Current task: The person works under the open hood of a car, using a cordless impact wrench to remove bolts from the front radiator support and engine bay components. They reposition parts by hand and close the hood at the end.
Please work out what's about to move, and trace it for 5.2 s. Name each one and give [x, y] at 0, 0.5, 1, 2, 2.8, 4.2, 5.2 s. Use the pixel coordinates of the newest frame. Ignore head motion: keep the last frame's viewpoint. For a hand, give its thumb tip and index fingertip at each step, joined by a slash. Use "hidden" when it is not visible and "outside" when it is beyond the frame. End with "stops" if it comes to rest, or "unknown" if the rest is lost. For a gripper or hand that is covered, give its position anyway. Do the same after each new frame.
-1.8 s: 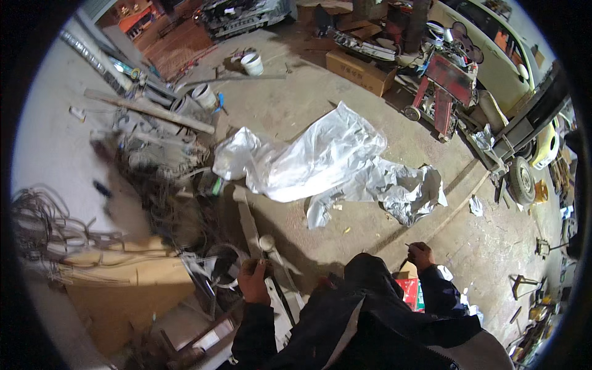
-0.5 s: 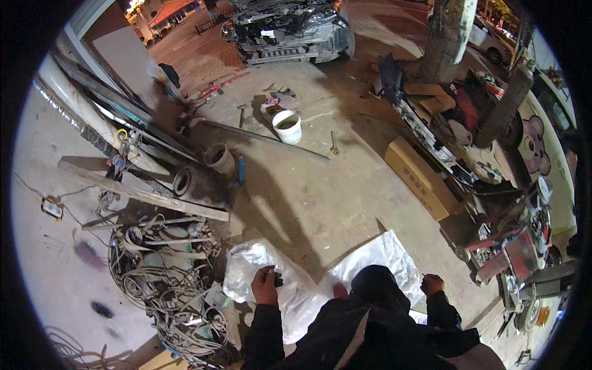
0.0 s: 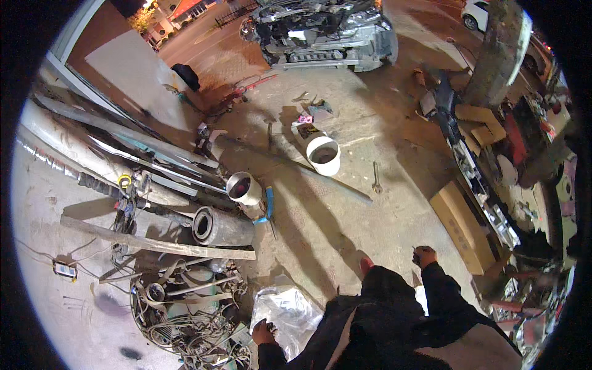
left hand: [261, 319]/[263, 317] [243, 250]/[246, 252] [207, 150]/[208, 152] [234, 66]/[236, 68] [259, 31]/[261, 31] [273, 26]/[276, 25] [274, 27]/[276, 26]
right hand: [415, 249]/[415, 249] [362, 162]/[364, 163] [328, 122]/[329, 124] [298, 34]/[299, 37] [301, 30]/[304, 33] stops

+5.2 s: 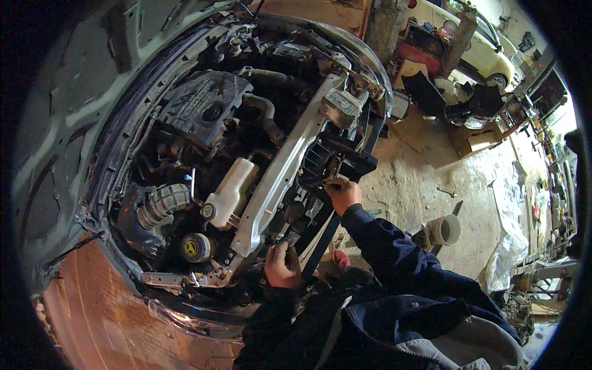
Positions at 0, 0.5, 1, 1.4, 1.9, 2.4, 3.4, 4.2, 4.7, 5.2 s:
left hand: [289, 250]/[286, 241] [320, 150]/[319, 143] [330, 162]/[324, 154] [330, 172]/[320, 169] [330, 173]/[326, 166] [331, 170]/[326, 164] [324, 160]/[322, 159] [326, 160]/[328, 160] [324, 159]/[324, 161] [313, 161]/[320, 154]
right hand: [327, 187]/[329, 184] [322, 188]/[324, 188] [342, 179]/[340, 180] [324, 177]/[321, 175] [337, 165]/[331, 164] [333, 168]/[328, 166] [327, 171]/[322, 169] [327, 175]/[325, 173] [331, 170]/[328, 166] [332, 168]/[329, 166]

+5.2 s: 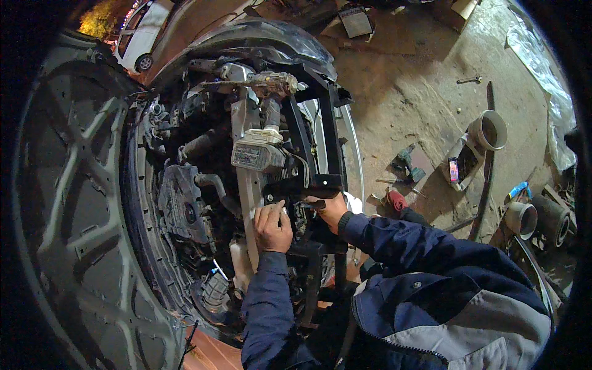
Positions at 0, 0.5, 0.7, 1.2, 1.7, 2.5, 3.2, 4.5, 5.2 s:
metal hood latch: [302, 213] [303, 213] [304, 212] [303, 214] [301, 211] [306, 209] [307, 207] [317, 203] [324, 198]
left hand: [282, 211]/[282, 201] [291, 214]/[290, 207] [295, 218]/[292, 213] [306, 223]/[291, 214] [303, 216]/[291, 214] [303, 215]/[295, 217] [295, 213]/[290, 206] [294, 204]/[297, 192] [298, 200]/[298, 198]
right hand: [306, 198]/[303, 195] [307, 202]/[304, 201] [312, 215]/[301, 202] [305, 213]/[299, 196] [305, 207]/[298, 197] [310, 208]/[302, 198] [313, 199]/[308, 190] [319, 195]/[318, 194] [329, 189]/[329, 182]

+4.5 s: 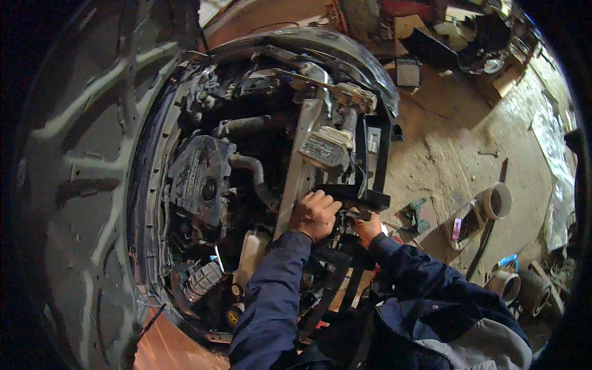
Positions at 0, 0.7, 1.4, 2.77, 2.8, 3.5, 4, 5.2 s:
metal hood latch: [348, 220] [355, 217] [358, 218] [354, 219] [354, 219] [352, 220] [345, 222] [331, 225]
right hand: [347, 215]/[345, 213] [357, 212]/[358, 206] [363, 207]/[365, 203] [359, 210]/[360, 206] [359, 210]/[360, 206] [355, 210]/[355, 210] [351, 219]/[349, 209] [334, 222]/[337, 210]

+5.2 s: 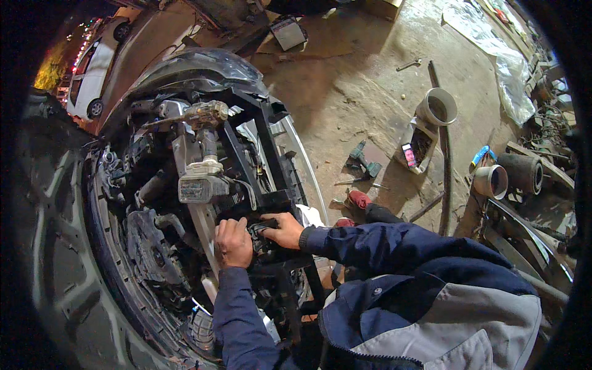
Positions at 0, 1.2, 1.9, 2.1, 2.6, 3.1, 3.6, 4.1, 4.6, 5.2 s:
left hand: [245, 231]/[244, 219] [243, 222]/[239, 218] [242, 222]/[237, 219] [241, 221]/[235, 220] [241, 221]/[234, 222] [242, 223]/[233, 221] [241, 223]/[233, 222] [240, 221]/[232, 219] [241, 221]/[232, 219] [216, 239]/[207, 236]

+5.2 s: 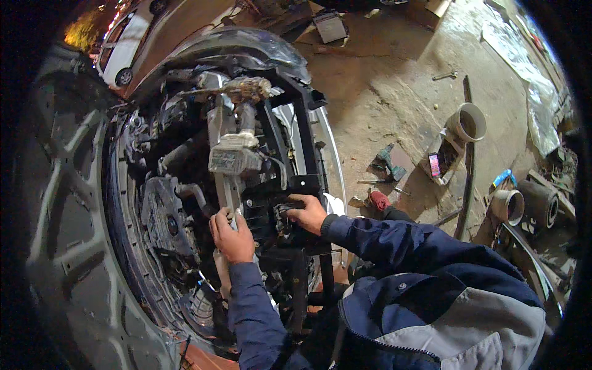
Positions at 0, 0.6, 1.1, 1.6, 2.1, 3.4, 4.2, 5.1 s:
smartphone with lit pink screen: [435, 166] [435, 166] [435, 166] [433, 167] [433, 170] [294, 122] [174, 192] [156, 212]
left hand: [237, 214]/[229, 210] [240, 216]/[229, 210] [253, 244]/[244, 238] [255, 226]/[242, 224] [265, 218]/[252, 216] [289, 223]/[267, 224] [295, 216]/[276, 214] [284, 226]/[267, 224]
right hand: [284, 210]/[283, 194] [334, 207]/[327, 197] [440, 205]/[444, 206] [434, 181]/[438, 173] [438, 158]/[437, 167] [289, 92]/[280, 96] [169, 177]/[168, 175] [265, 102]/[269, 109]

